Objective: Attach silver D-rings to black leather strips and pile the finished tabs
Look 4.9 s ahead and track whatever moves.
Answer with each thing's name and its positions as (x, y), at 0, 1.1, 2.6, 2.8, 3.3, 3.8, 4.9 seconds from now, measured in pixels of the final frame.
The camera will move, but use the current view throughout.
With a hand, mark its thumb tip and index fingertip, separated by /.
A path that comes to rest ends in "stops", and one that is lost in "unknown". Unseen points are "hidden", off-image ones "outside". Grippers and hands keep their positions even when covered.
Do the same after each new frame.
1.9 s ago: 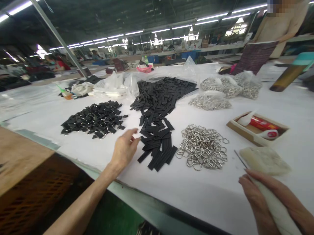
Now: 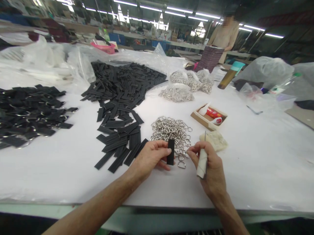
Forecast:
white-handled awl: (202, 161) (190, 164) (190, 167) (186, 165) (196, 158) (200, 154) (193, 177)
black leather strip: (171, 151) (175, 161) (174, 158) (174, 161) (174, 159) (176, 156) (172, 151)
silver D-ring: (187, 153) (182, 151) (174, 149) (175, 151) (181, 151) (184, 149) (172, 147)
left hand: (174, 151)/(174, 152) (179, 161)/(180, 161) (178, 156)/(181, 157) (178, 158)/(182, 160) (176, 159)/(181, 165) (175, 157)/(182, 143) (175, 150)/(176, 147)
right hand: (189, 152)/(193, 151) (188, 151)/(185, 147) (184, 154)/(183, 145) (181, 152)/(180, 147) (186, 148)/(187, 147) (188, 145)/(190, 147) (184, 165)/(180, 163)

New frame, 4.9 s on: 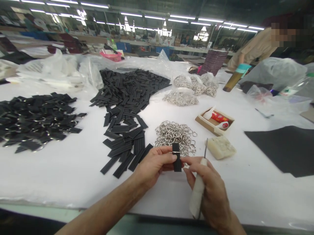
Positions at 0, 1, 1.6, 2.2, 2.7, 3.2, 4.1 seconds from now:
white-handled awl: (199, 186) (192, 180) (195, 162) (192, 159) (194, 161) (196, 162) (197, 161)
black leather strip: (177, 157) (174, 152) (176, 149) (176, 149) (177, 151) (180, 153) (178, 154)
left hand: (180, 157)/(181, 153) (179, 152)/(176, 157) (179, 155)/(185, 150) (179, 153)/(182, 157) (180, 154)/(182, 159) (181, 157)/(185, 164) (183, 158)/(190, 158)
right hand: (189, 172)/(185, 170) (182, 163)/(182, 160) (183, 154)/(188, 153) (180, 154)/(185, 150) (183, 155)/(187, 152) stops

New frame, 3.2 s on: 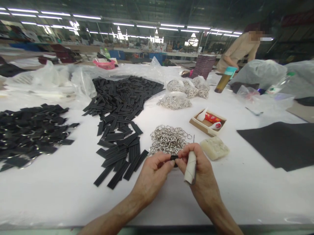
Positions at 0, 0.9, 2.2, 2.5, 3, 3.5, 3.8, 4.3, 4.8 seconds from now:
white-handled awl: (190, 166) (191, 165) (189, 168) (189, 168) (191, 172) (244, 178) (271, 172) (260, 142) (248, 142)
black leather strip: (174, 158) (173, 158) (172, 159) (171, 159) (171, 162) (174, 165) (175, 166) (185, 161) (189, 162)
silver D-ring: hidden hidden hidden hidden (175, 162) (177, 170) (179, 169) (189, 165) (191, 166)
left hand: (175, 161)/(180, 169) (178, 163)/(185, 161) (176, 163)/(180, 165) (176, 163)/(178, 166) (176, 162)/(178, 166) (179, 165)/(178, 168) (182, 165)/(182, 170) (193, 161)/(191, 166) (194, 162)/(194, 167)
right hand: (180, 159)/(183, 157) (179, 159)/(183, 157) (179, 158)/(181, 159) (177, 159)/(181, 160) (180, 161)/(183, 162) (221, 166)/(216, 157) (235, 150)/(236, 162) (237, 133)/(241, 148) (228, 134)/(228, 146)

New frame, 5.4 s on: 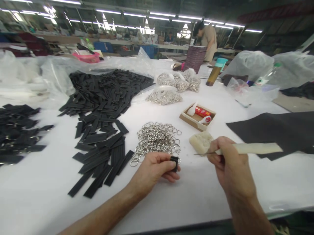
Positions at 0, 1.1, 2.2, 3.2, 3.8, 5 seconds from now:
white-handled awl: (244, 149) (204, 140) (231, 174) (206, 178) (204, 189) (174, 176)
black leather strip: (174, 163) (174, 166) (169, 163) (54, 149) hidden hidden
black leather strip: (114, 170) (114, 170) (114, 170) (114, 170) hidden (154, 170)
left hand: (177, 165)/(179, 170) (177, 167)/(179, 174) (175, 160)/(175, 169) (61, 152)/(62, 146) (112, 173)/(118, 172) (158, 171)/(162, 171)
right hand: (216, 138)/(216, 152) (183, 140)/(190, 154) (199, 156)/(202, 156) (197, 178)/(191, 166) (182, 170)/(182, 168) (171, 162)/(166, 160)

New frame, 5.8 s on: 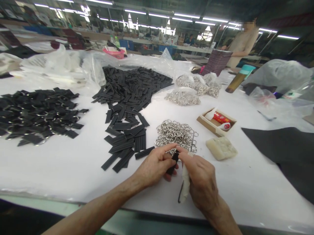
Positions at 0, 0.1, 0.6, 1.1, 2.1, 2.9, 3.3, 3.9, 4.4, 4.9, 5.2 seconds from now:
white-handled awl: (185, 180) (192, 176) (192, 176) (183, 180) (193, 163) (195, 162) (195, 162) (194, 162) (193, 163) stops
black leather strip: (173, 163) (173, 162) (172, 157) (171, 154) (174, 150) (175, 151) stops
left hand: (178, 161)/(179, 145) (177, 161)/(178, 145) (176, 157)/(176, 145) (173, 155)/(173, 150) (179, 154)/(178, 156) (178, 154)/(179, 156) (177, 155)/(181, 161) (179, 157)/(181, 160) (179, 157)/(179, 161) stops
right hand: (185, 162)/(177, 157) (186, 161)/(180, 154) (185, 160)/(182, 153) (183, 165)/(173, 165) (179, 155)/(185, 154) (180, 152)/(185, 150) (181, 155)/(185, 152) (180, 155)/(184, 154) stops

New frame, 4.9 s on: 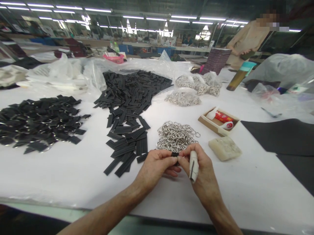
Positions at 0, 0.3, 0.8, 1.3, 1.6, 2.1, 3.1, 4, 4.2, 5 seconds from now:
white-handled awl: (193, 165) (194, 165) (209, 169) (287, 180) (282, 164) (269, 159) (237, 165) (267, 163) (253, 174) (210, 175)
black leather strip: (175, 155) (176, 156) (174, 157) (177, 157) (178, 156) (178, 156) (183, 163) (181, 167) (179, 166) (180, 163)
left hand: (182, 159)/(181, 164) (181, 158)/(181, 164) (178, 157)/(181, 162) (179, 156)/(181, 161) (182, 156)/(181, 159) (182, 156)/(182, 160) (187, 164)/(190, 170) (185, 166)/(186, 175) (185, 165)/(186, 175) (182, 164)/(187, 169)
right hand: (180, 157)/(184, 157) (181, 156)/(185, 157) (189, 155)/(195, 158) (248, 151)/(243, 158) (251, 143)/(250, 158) (246, 143)/(244, 156) (211, 151)/(211, 165) (232, 147)/(231, 155) (219, 159)/(222, 154) (187, 161)/(192, 156)

